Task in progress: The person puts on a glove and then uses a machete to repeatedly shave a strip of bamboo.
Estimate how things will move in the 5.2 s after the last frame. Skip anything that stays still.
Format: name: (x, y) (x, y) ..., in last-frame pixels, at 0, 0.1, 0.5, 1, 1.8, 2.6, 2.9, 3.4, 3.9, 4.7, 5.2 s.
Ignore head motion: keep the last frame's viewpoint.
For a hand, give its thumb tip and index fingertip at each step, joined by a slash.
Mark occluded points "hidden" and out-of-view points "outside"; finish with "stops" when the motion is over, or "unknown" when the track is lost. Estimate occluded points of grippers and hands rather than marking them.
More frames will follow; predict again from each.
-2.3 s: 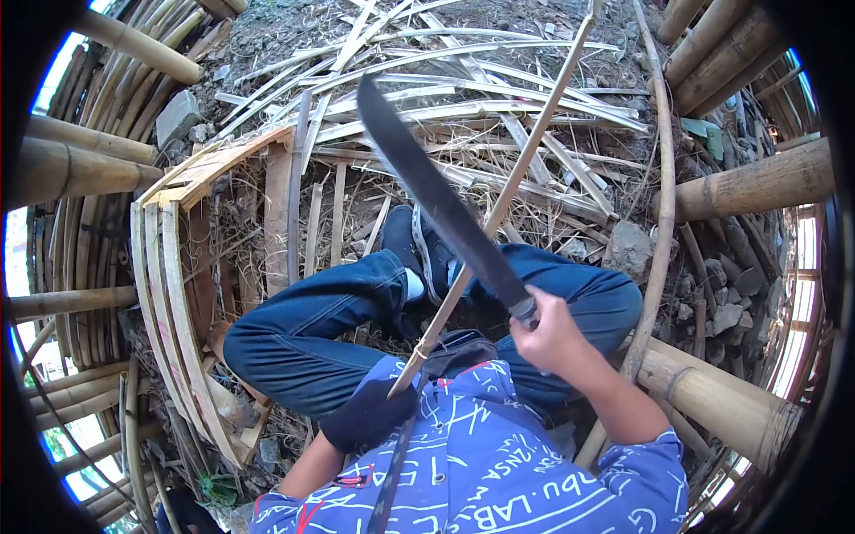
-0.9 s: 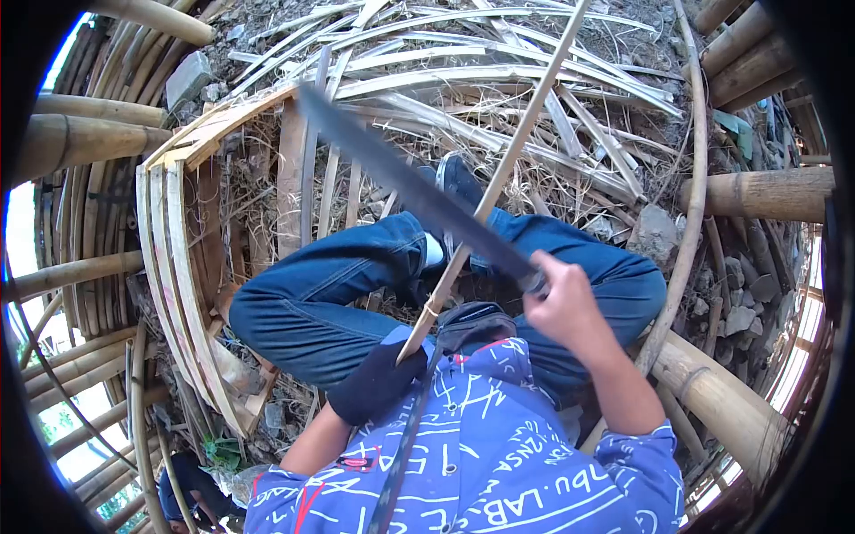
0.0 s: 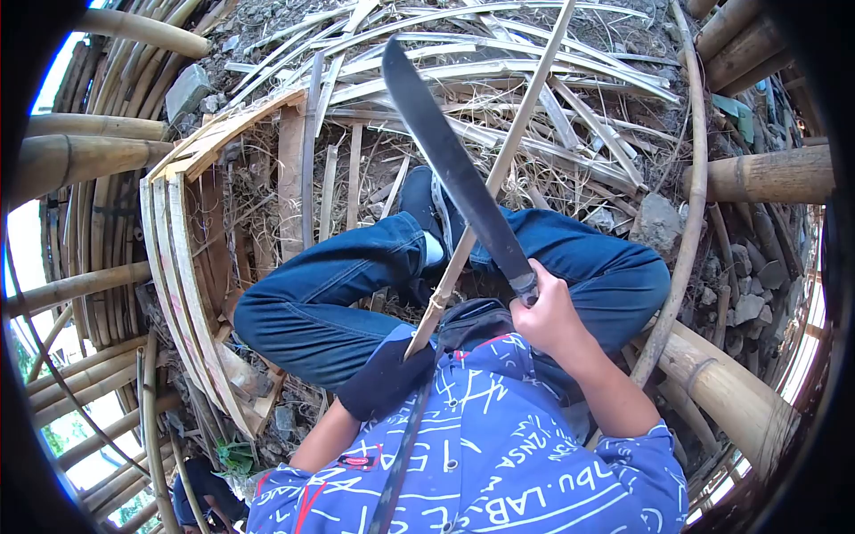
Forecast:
machete: (461, 180) (424, 225) (462, 159) (433, 191) (433, 189) (409, 211) (406, 213) (422, 209) (450, 199) (475, 189) (446, 213)
long bamboo strip: (502, 163) (495, 167) (503, 157) (500, 160) (500, 167) (499, 176) (510, 178) (518, 182) (508, 187) (501, 187) (496, 195)
left hand: (434, 349)/(427, 363) (432, 345)/(425, 361) (427, 350)/(421, 364) (426, 350)/(425, 351) (427, 345)/(424, 351) (431, 335)/(429, 334) (427, 330)/(424, 333) (423, 324)/(422, 324) (433, 319)/(431, 324) (438, 316)/(435, 317) (446, 315)/(443, 314)
right hand: (518, 297)/(516, 276) (511, 311)/(509, 291) (527, 275)/(524, 250) (522, 287)/(517, 266) (517, 285)/(511, 267) (500, 300)/(493, 281) (500, 301)/(493, 282) (504, 306)/(497, 290) (510, 310)/(503, 296) (517, 305)/(510, 289) (518, 309)/(509, 293)

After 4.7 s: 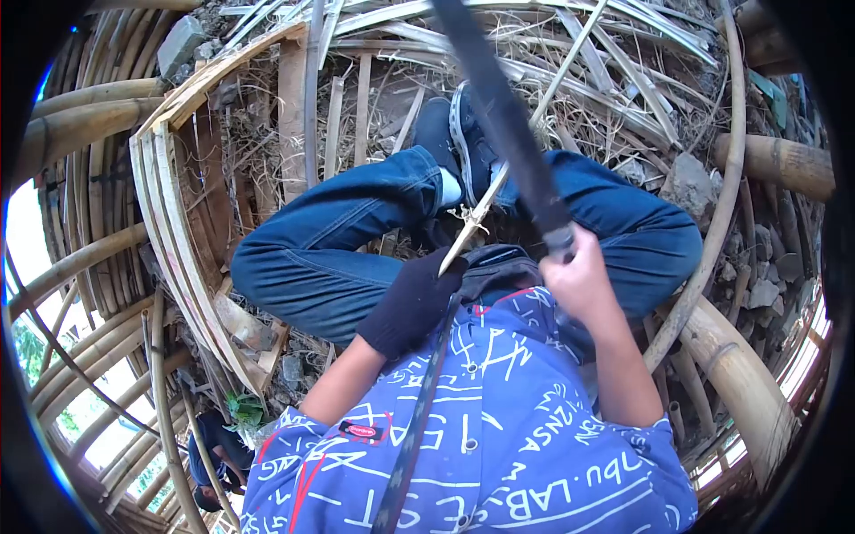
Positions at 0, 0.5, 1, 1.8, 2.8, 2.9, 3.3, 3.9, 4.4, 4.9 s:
machete: (505, 120) (469, 147) (466, 153) (461, 132) (426, 192) (425, 191) (435, 184) (428, 167) (415, 166) (406, 181)
long bamboo strip: (534, 120) (529, 129) (541, 128) (532, 104) (527, 107) (526, 111) (522, 109) (524, 108) (509, 111) (505, 104)
left hand: (458, 265)/(453, 266) (467, 265)/(463, 263) (464, 266)/(460, 278) (453, 275)/(445, 272) (468, 263)/(457, 250) (469, 264)/(457, 250) (467, 266)/(455, 250) (469, 250)/(450, 250) (460, 249)/(443, 243) (466, 236)/(450, 230)
right hand: (547, 258)/(541, 238) (548, 262)/(538, 242) (534, 276)/(528, 252) (553, 246)/(564, 228) (552, 202)/(561, 200) (553, 201)/(562, 199) (558, 187)/(568, 188) (549, 204)/(559, 204) (545, 201)/(554, 200) (549, 202)/(556, 197)

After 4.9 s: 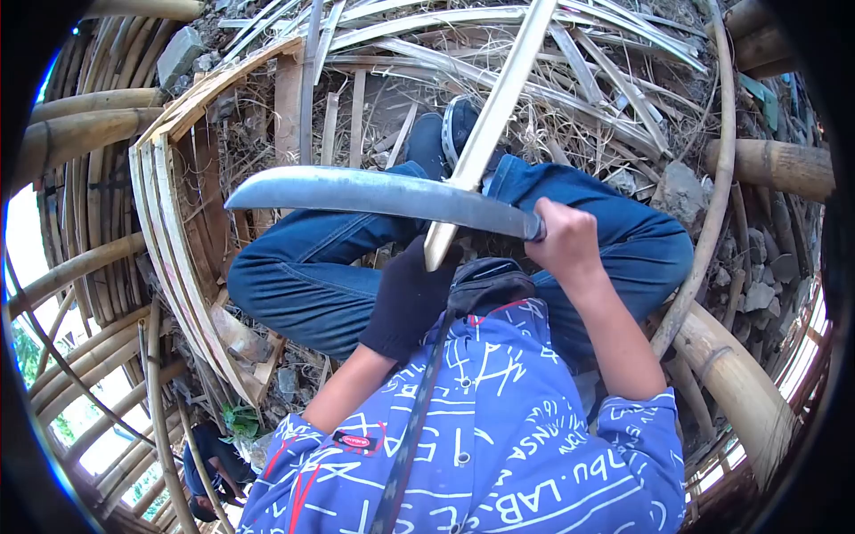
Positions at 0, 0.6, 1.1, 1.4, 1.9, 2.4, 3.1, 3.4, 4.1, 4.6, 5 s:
machete: (398, 196) (411, 130) (438, 109) (378, 158) (489, 41) (486, 61) (544, 51) (414, 142) (505, 72) (568, 44) (396, 199)
long bamboo strip: (494, 120) (504, 123) (487, 105) (519, 103) (531, 108) (532, 109) (532, 113) (540, 115) (554, 122) (552, 130) (545, 130)
left hand: (457, 249)/(441, 244) (449, 274)/(442, 263) (443, 275)/(429, 271) (457, 271)/(440, 270) (456, 277)/(440, 272) (453, 267)/(430, 270) (451, 278)/(430, 273) (449, 265)/(426, 267) (454, 280)/(433, 278) (430, 312)/(422, 305) (442, 319)/(429, 320)
right hand: (538, 215)/(545, 209) (567, 179)/(575, 176) (571, 197)/(578, 186) (540, 225)/(548, 210) (583, 173)/(587, 162) (573, 182)/(579, 174) (591, 177)/(595, 173) (544, 214)/(550, 207) (579, 194)/(584, 191) (601, 186)/(610, 183) (541, 248)/(554, 243)

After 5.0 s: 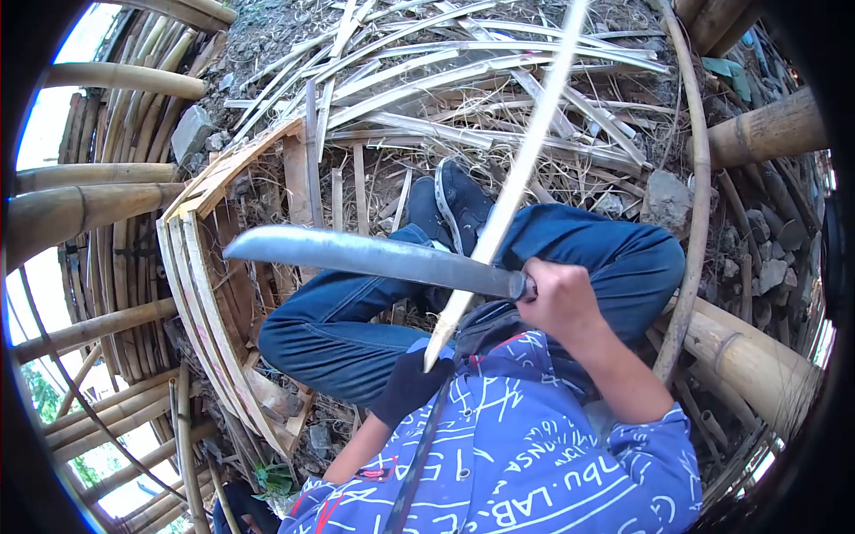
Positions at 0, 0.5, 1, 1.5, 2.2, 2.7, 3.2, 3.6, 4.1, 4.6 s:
machete: (394, 259) (476, 113) (474, 126) (517, 110) (418, 276) (416, 221) (449, 201) (493, 92) (412, 234) (479, 75)
long bamboo strip: (518, 176) (511, 182) (500, 174) (501, 148) (523, 177) (500, 170) (480, 178) (491, 174) (482, 178) (487, 173)
left hand: (450, 359)/(440, 362) (452, 366)/(442, 366) (446, 367)/(436, 359) (433, 363)/(421, 364) (428, 383)/(417, 383) stops
right hand: (524, 283)/(534, 276) (572, 214)/(579, 210) (569, 220)/(577, 215) (579, 237)/(589, 235) (541, 256)/(547, 250) (542, 243)/(549, 236) (564, 199)/(571, 185) (591, 161)/(599, 156) (539, 216)/(545, 207) (572, 162)/(577, 155)

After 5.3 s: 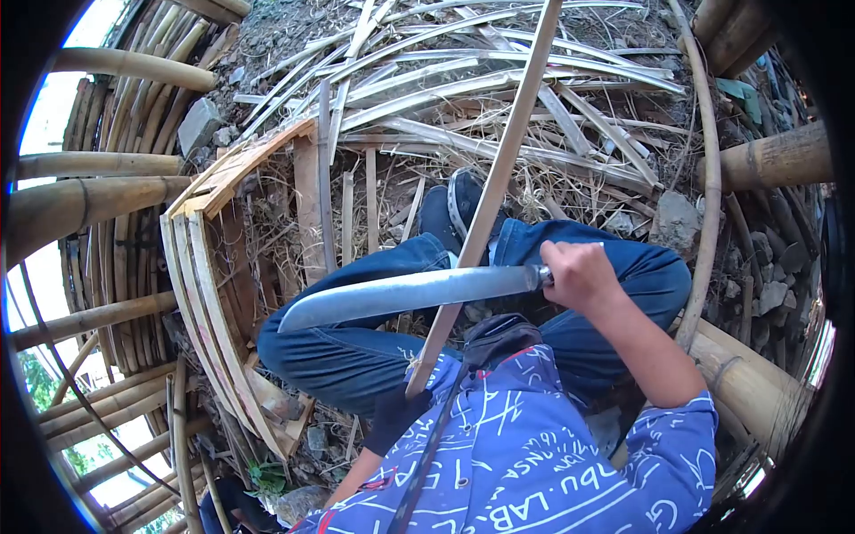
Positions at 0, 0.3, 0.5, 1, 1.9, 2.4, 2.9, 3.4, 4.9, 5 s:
machete: (425, 290) (455, 184) (488, 146) (460, 192) (429, 273) (439, 255) (446, 239) (442, 203) (395, 315) (402, 289)
long bamboo strip: (496, 184) (483, 190) (495, 186) (470, 176) (469, 179) (467, 183) (468, 183) (469, 184) (481, 204) (467, 200)
left hand: (426, 390)/(420, 392) (426, 390)/(418, 391) (428, 389)/(417, 393) (422, 384)/(420, 386) (420, 376)/(419, 375) (421, 377)/(420, 376) (421, 379)/(421, 376) (419, 375)/(419, 377) stops
right hand: (550, 274)/(553, 259) (582, 215)/(584, 205) (608, 184)/(607, 172) (531, 280)/(545, 273) (540, 259)/(545, 246) (548, 240)/(550, 223) (555, 226)/(563, 211) (559, 238)/(567, 235) (504, 288)/(508, 277) (511, 278)/(513, 262)

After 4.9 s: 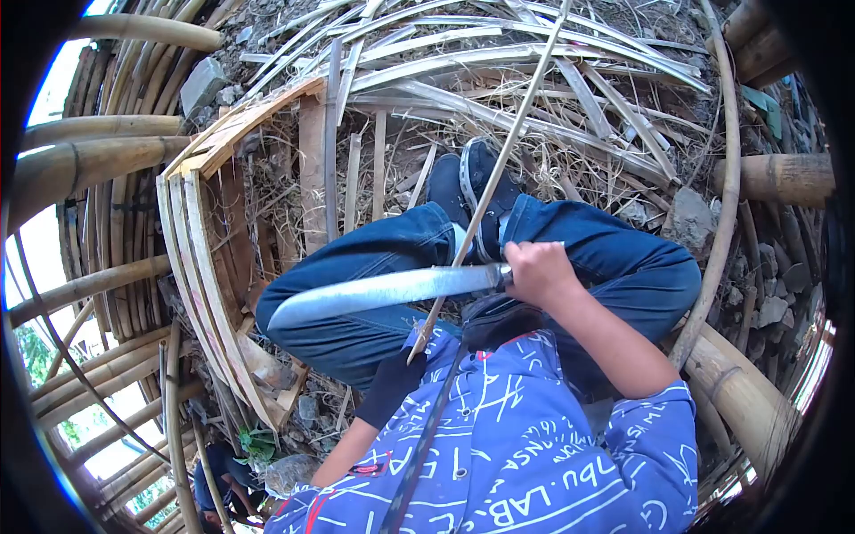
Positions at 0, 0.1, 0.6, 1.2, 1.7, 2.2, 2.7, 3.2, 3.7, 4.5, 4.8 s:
machete: (398, 287) (407, 259) (488, 130) (389, 292) (409, 249) (519, 66) (625, 88) (671, 101) (640, 83) (430, 246) (436, 223)
long bamboo strip: (496, 176) (481, 171) (482, 172) (479, 178) (464, 170) (505, 140) (545, 154) (539, 232) (549, 155) (552, 162) (537, 158)
left hand: (420, 349)/(419, 355) (419, 348)/(419, 356) (416, 353)/(417, 361) (419, 348)/(417, 347) (416, 352)/(418, 353) (418, 355)/(420, 362) (423, 381)/(405, 376) (381, 325)/(371, 281) (493, 288)/(491, 307) (502, 288)/(519, 267) (490, 281)/(505, 262)
right hand: (515, 267)/(520, 255) (522, 257)/(526, 241) (582, 177)/(591, 175) (503, 284)/(507, 271) (531, 227)/(538, 215) (591, 166)/(597, 169) (540, 191)/(557, 204) (555, 208)/(579, 208) (587, 254)/(603, 264) (580, 253)/(597, 232) (591, 232)/(603, 211)

